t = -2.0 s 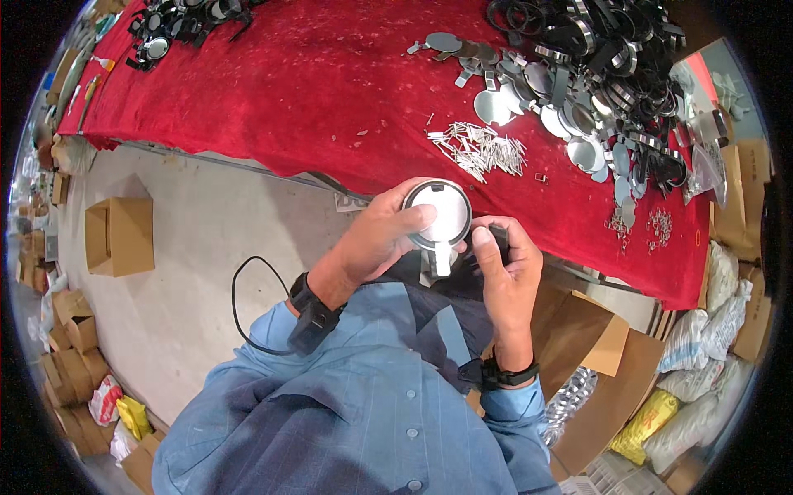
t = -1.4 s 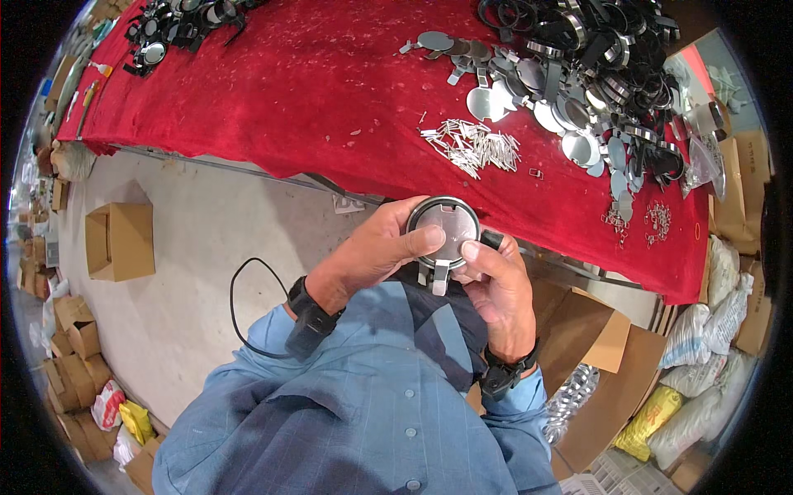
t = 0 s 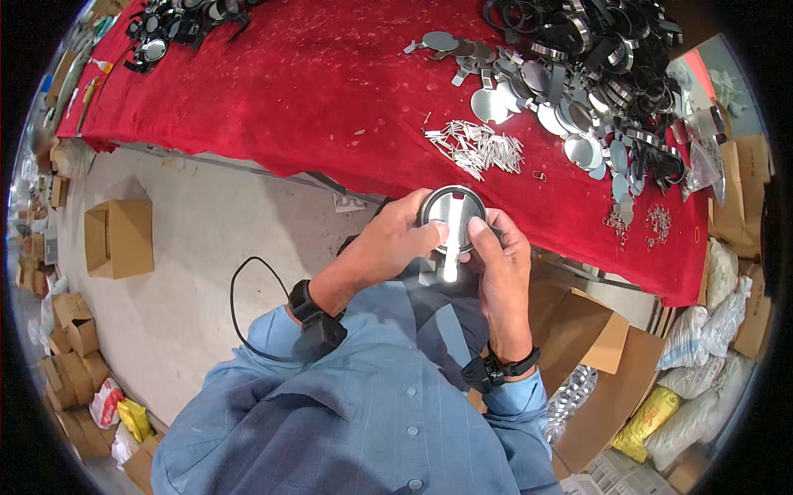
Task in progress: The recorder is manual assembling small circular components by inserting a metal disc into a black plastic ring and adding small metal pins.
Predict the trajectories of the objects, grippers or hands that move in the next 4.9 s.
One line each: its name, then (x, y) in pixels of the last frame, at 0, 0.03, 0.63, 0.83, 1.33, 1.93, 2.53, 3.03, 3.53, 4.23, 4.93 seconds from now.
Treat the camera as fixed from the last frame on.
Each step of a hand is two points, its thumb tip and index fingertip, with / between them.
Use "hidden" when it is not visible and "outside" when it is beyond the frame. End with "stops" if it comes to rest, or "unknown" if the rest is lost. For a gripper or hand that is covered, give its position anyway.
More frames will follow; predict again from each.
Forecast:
black plastic ring with steel band and handle: (451, 220) (454, 220) (456, 221) (458, 217) (448, 217) (437, 216) (437, 241) (436, 238) (439, 234) (433, 232) (434, 228)
round metal disc with tab: (452, 219) (456, 219) (457, 219) (460, 214) (450, 210) (440, 206) hidden hidden hidden hidden (435, 218)
small black-handled tool: (497, 234) (500, 235) (510, 248) (513, 252) (570, 207) (560, 198) (507, 261) (494, 258) (505, 246) (487, 248) (514, 197)
small wire spring clip: (539, 176) (539, 176) (539, 176) (539, 176) (539, 176) (536, 181) (454, 239) (445, 233) (451, 228) (441, 225) hidden
left hand: (447, 227)/(453, 211) (447, 228)/(453, 211) (441, 277)/(461, 244) (439, 256)/(451, 234) (420, 229)/(432, 220) (413, 216)/(428, 211) (420, 229)/(436, 222) (427, 229)/(440, 219) (427, 227)/(441, 218) (429, 227)/(441, 216) (420, 231)/(427, 215)
right hand: (473, 221)/(466, 215) (474, 221)/(467, 215) (483, 223)/(470, 225) (531, 228)/(510, 230) (557, 193)/(559, 181) (543, 185)/(541, 182) (469, 241)/(473, 239) (461, 244)/(465, 240) (472, 231)/(477, 227) (459, 234)/(459, 226) (496, 188)/(500, 185)

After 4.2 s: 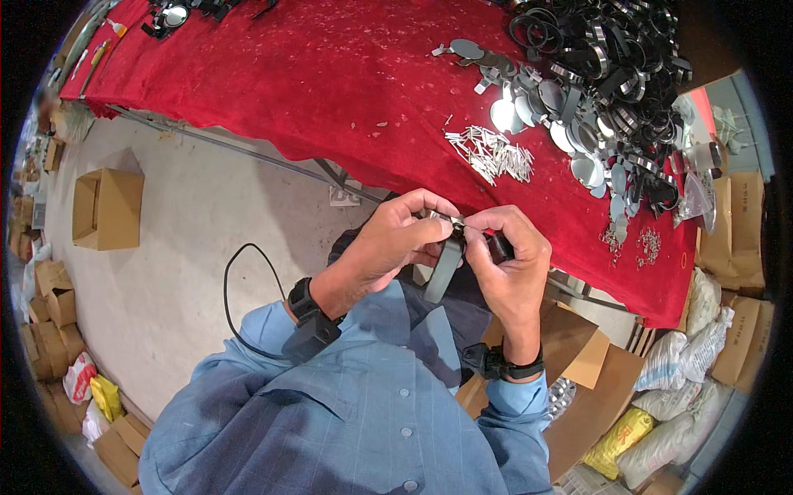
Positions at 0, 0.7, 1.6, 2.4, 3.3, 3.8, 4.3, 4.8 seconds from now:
small black-handled tool: (499, 247) (523, 204) (507, 191) (509, 190) (508, 189) (519, 194) (523, 212) (509, 226)
thin metal pin: hidden hidden hidden hidden (487, 184) (493, 187) (489, 194) (470, 215)
right hand: (474, 232)/(475, 224) (507, 193)/(511, 191) (493, 186)/(500, 186) (493, 182)/(499, 186) (494, 183)/(500, 184) (506, 186)/(508, 186) (492, 200)/(507, 178) (479, 211)/(478, 201)

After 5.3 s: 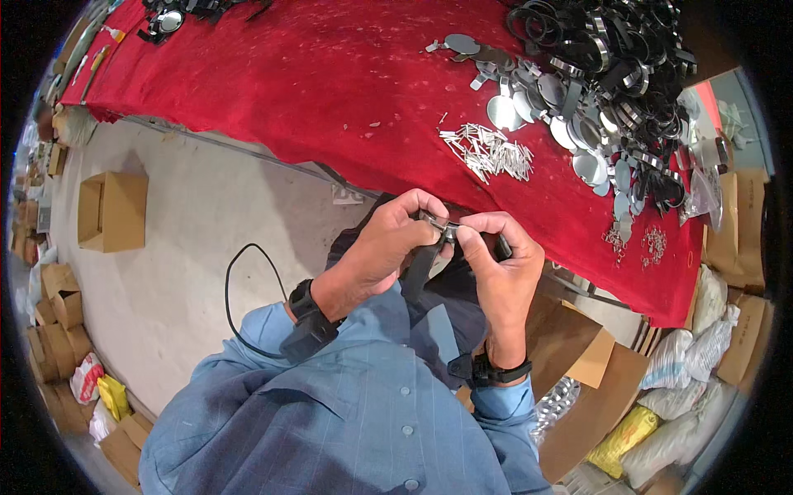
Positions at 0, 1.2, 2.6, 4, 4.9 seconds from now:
black plastic ring with steel band and handle: (441, 230) (443, 225) (450, 222) stops
small black-handled tool: (501, 246) (488, 269) (487, 266) (517, 263) (505, 268)
thin metal pin: (452, 226) (441, 242) (446, 241) hidden (460, 244)
right hand: (464, 232)/(466, 226) (452, 249)/(457, 244) (449, 250)/(455, 244) (494, 243)/(494, 242) (470, 244)/(473, 235)

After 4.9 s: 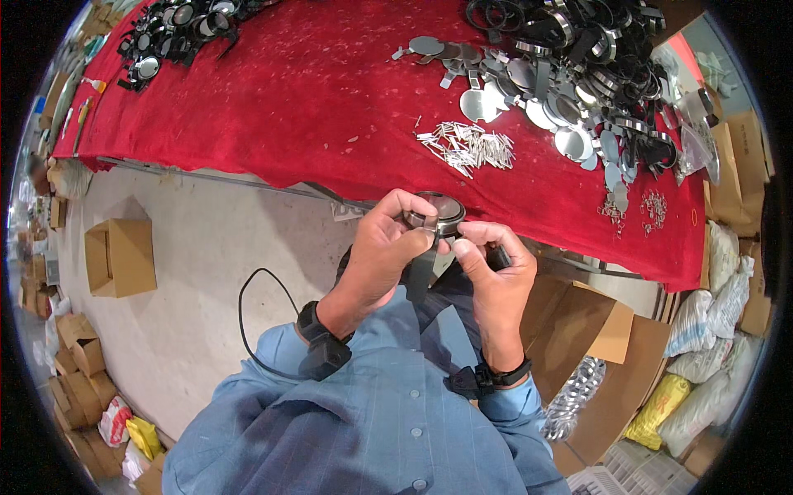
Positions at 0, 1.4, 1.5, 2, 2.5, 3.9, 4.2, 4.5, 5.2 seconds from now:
black plastic ring with steel band and handle: (436, 217) (440, 222) (440, 222) (442, 222) (440, 219) (441, 220) (430, 211) (413, 198) (398, 224)
round metal disc with tab: (439, 208) (443, 214) (442, 214) (445, 215) (443, 212) (443, 212) (430, 205) (414, 194) (401, 224)
small black-handled tool: (498, 257) (500, 263) (500, 263) (500, 265) (495, 271) (499, 255) (504, 247) (476, 240) (453, 275)
left hand: (433, 233)/(432, 209) (437, 239)/(435, 217) (437, 239)/(435, 218) (438, 239)/(437, 220) (436, 240)/(434, 220) (439, 240)/(437, 219) (434, 236)/(428, 215) (420, 239)/(415, 215) (431, 286)/(420, 267)
right hand: (459, 239)/(462, 230) (460, 248)/(477, 223) (461, 248)/(477, 223) (462, 250)/(477, 226) (464, 254)/(473, 226) (467, 243)/(475, 225) (495, 241)/(486, 225) (478, 241)/(463, 230) (406, 290)/(446, 263)

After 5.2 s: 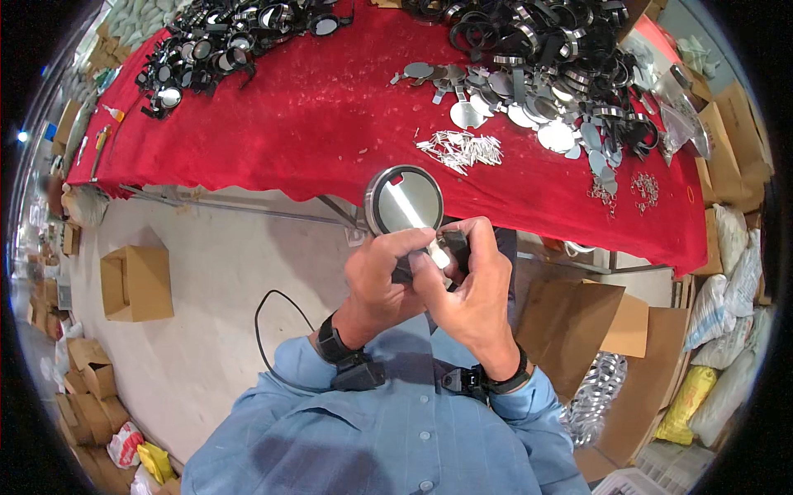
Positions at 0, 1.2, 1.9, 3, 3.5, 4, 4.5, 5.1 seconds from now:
black plastic ring with steel band and handle: (404, 203) (378, 204) (264, 1) hidden hidden hidden hidden hidden
round metal disc with tab: (406, 203) (378, 204) hidden hidden hidden hidden hidden hidden
small black-handled tool: (455, 245) (444, 251) (449, 208) hidden hidden (499, 95) (545, 175) (557, 187)
black plastic ring with steel band and handle: (472, 33) (472, 33) (472, 33) (472, 33) (477, 42) (412, 15) (429, 120) (441, 149)
round metal disc with tab: hidden hidden hidden hidden hidden (472, 88) (523, 139) (531, 146)
left hand: (436, 256)/(424, 233) (426, 280)/(387, 232) outside (454, 40)/(450, 12) (466, 52)/(476, 35) (406, 21)/(408, 20) (414, 153)/(433, 124) (447, 188)/(453, 173)
right hand: (415, 260)/(448, 236) (401, 270)/(424, 232) (434, 209)/(435, 201) (446, 101)/(459, 95) (442, 92)/(453, 85) (488, 85)/(495, 84) (535, 165)/(545, 155) (542, 169)/(544, 167)

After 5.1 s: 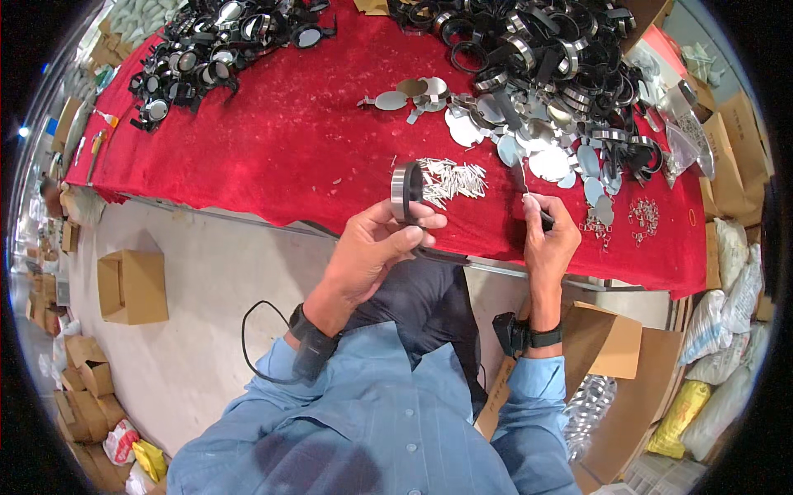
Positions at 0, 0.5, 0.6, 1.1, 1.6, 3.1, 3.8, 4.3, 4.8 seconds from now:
small black-handled tool: (545, 220) (548, 224) (548, 224) (547, 244) (472, 280) (490, 258) (480, 253) (487, 214) hidden
black plastic ring with steel band and handle: (406, 193) (408, 208) (409, 215) (417, 217) (424, 225) (434, 249) (428, 251) (420, 253) (419, 248)
round metal disc with tab: (519, 174) (520, 175) (520, 175) (516, 184) (436, 223) (437, 249) (433, 249) (426, 249) (424, 243)
left hand: (418, 230)/(427, 210) (391, 237)/(396, 213) (390, 237)/(393, 214) (415, 246)/(426, 228) (427, 253)/(434, 237) (419, 253)/(441, 252) (422, 268)/(432, 245) (409, 274)/(419, 259) (406, 269)/(417, 251)
right hand: (530, 200)/(533, 198) (532, 206)/(532, 202) (531, 206)/(531, 203) (527, 218)/(532, 216) (453, 262)/(459, 251) (461, 247)/(460, 224) (451, 243)/(447, 228) (471, 206)/(471, 185) (510, 217)/(501, 195)

